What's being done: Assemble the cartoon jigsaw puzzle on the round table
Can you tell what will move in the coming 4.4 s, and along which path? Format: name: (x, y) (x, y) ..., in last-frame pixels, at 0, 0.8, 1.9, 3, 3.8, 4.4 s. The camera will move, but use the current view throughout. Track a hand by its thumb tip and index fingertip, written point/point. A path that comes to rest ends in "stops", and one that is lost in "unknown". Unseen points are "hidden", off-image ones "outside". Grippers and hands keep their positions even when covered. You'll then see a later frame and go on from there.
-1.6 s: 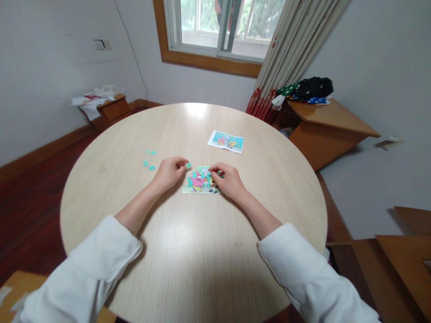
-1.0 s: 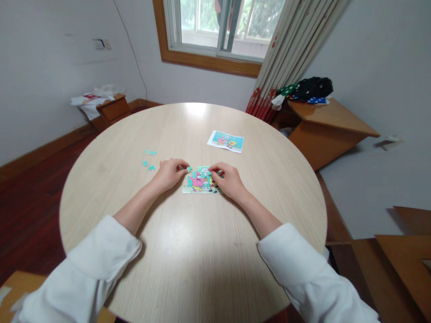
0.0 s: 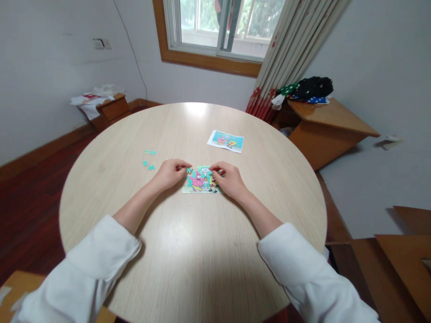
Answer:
left hand: (185, 170)/(191, 168) (187, 166)/(191, 166) (186, 166)/(190, 166) (184, 168)/(187, 168) (183, 168)/(186, 169) (167, 160)/(173, 161)

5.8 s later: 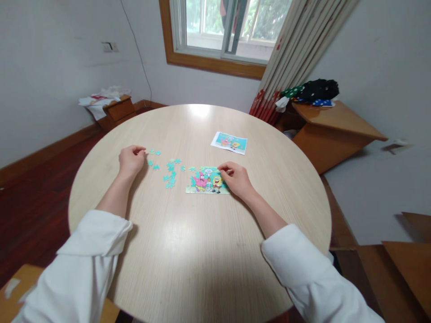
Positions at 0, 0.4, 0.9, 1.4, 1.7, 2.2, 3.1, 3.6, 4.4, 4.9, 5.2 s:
partly assembled cartoon jigsaw puzzle: (207, 181) (207, 181) (207, 181) (207, 181) (207, 181) (207, 181) (208, 179) (222, 184) (228, 192) stops
small turquoise jigsaw piece: (152, 152) (151, 153) (146, 155) (145, 156) (145, 158) (144, 151) (151, 145) (162, 146) (205, 169) (214, 167) (220, 165)
left hand: (142, 152)/(146, 151) (151, 157)/(157, 154) (145, 157)/(148, 155) (145, 159)/(148, 157) (146, 160)/(145, 158) (144, 151)/(146, 149) (152, 145)/(150, 144) (161, 147)/(157, 147) (203, 170)/(203, 162) (206, 171)/(205, 166) (197, 165)/(199, 164)
right hand: (222, 172)/(217, 172) (220, 172)/(215, 172) (222, 172)/(216, 172) (221, 172)/(216, 172) (221, 172)/(216, 172) (222, 171)/(217, 171) (205, 186)/(203, 171) (220, 192)/(214, 178) (211, 171)/(207, 171) (215, 164)/(216, 168) (220, 161)/(222, 163)

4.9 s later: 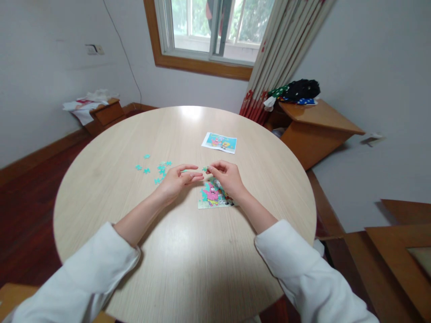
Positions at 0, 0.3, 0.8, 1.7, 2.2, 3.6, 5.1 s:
small turquoise jigsaw piece: (205, 170) (210, 168) (215, 164) (209, 177) (206, 177) stops
left hand: (198, 174)/(197, 169) (189, 168)/(191, 168) (187, 169)/(193, 170) (213, 204)/(214, 200) (215, 210)/(213, 198) (213, 205)/(212, 198) (195, 178)/(196, 175)
right hand: (205, 167)/(207, 171) (210, 164)/(213, 165) (214, 162)/(216, 161) (208, 176)/(206, 176) (207, 179)/(205, 179) (212, 175)/(209, 171) (235, 162)/(231, 161)

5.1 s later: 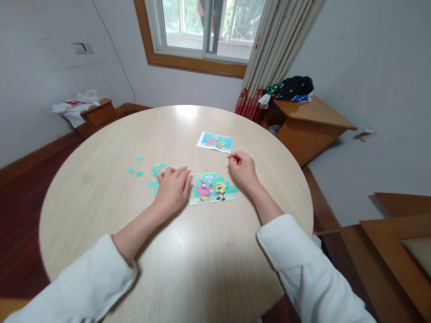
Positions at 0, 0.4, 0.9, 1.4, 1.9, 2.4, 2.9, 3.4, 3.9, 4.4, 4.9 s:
left hand: (190, 179)/(192, 176) (159, 166)/(160, 174) (173, 171)/(175, 164) (177, 174)/(178, 174) (179, 176)/(177, 176) (179, 177)/(178, 175) (178, 179)/(178, 177) (179, 179)/(179, 177) (180, 173)/(180, 175) (182, 172)/(181, 170) (182, 174)/(185, 169)

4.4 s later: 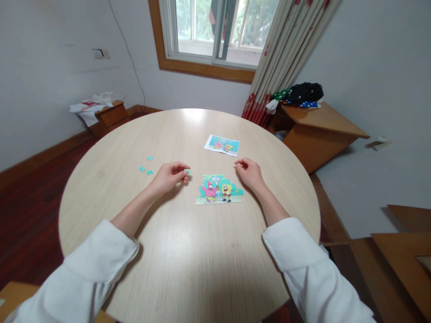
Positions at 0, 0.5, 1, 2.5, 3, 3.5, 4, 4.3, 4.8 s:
small turquoise jigsaw piece: (188, 171) (189, 172) (191, 174) (192, 174) (193, 174) (200, 176) stops
left hand: (190, 172)/(189, 171) (190, 175)/(193, 170) (191, 175)/(194, 171) (191, 176)/(193, 172) (190, 176)/(193, 172) (196, 178)/(200, 175) stops

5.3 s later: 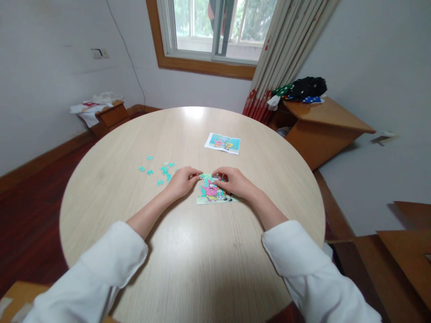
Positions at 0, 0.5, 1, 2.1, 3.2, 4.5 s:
left hand: (200, 177)/(203, 174) (199, 177)/(204, 175) (198, 176)/(204, 175) (200, 177)/(204, 175) (197, 183)/(200, 183) (182, 171)/(186, 172)
right hand: (214, 183)/(211, 178) (215, 182)/(208, 178) (215, 182)/(205, 178) (214, 181)/(203, 177) (214, 182)/(204, 177) (232, 164)/(226, 163)

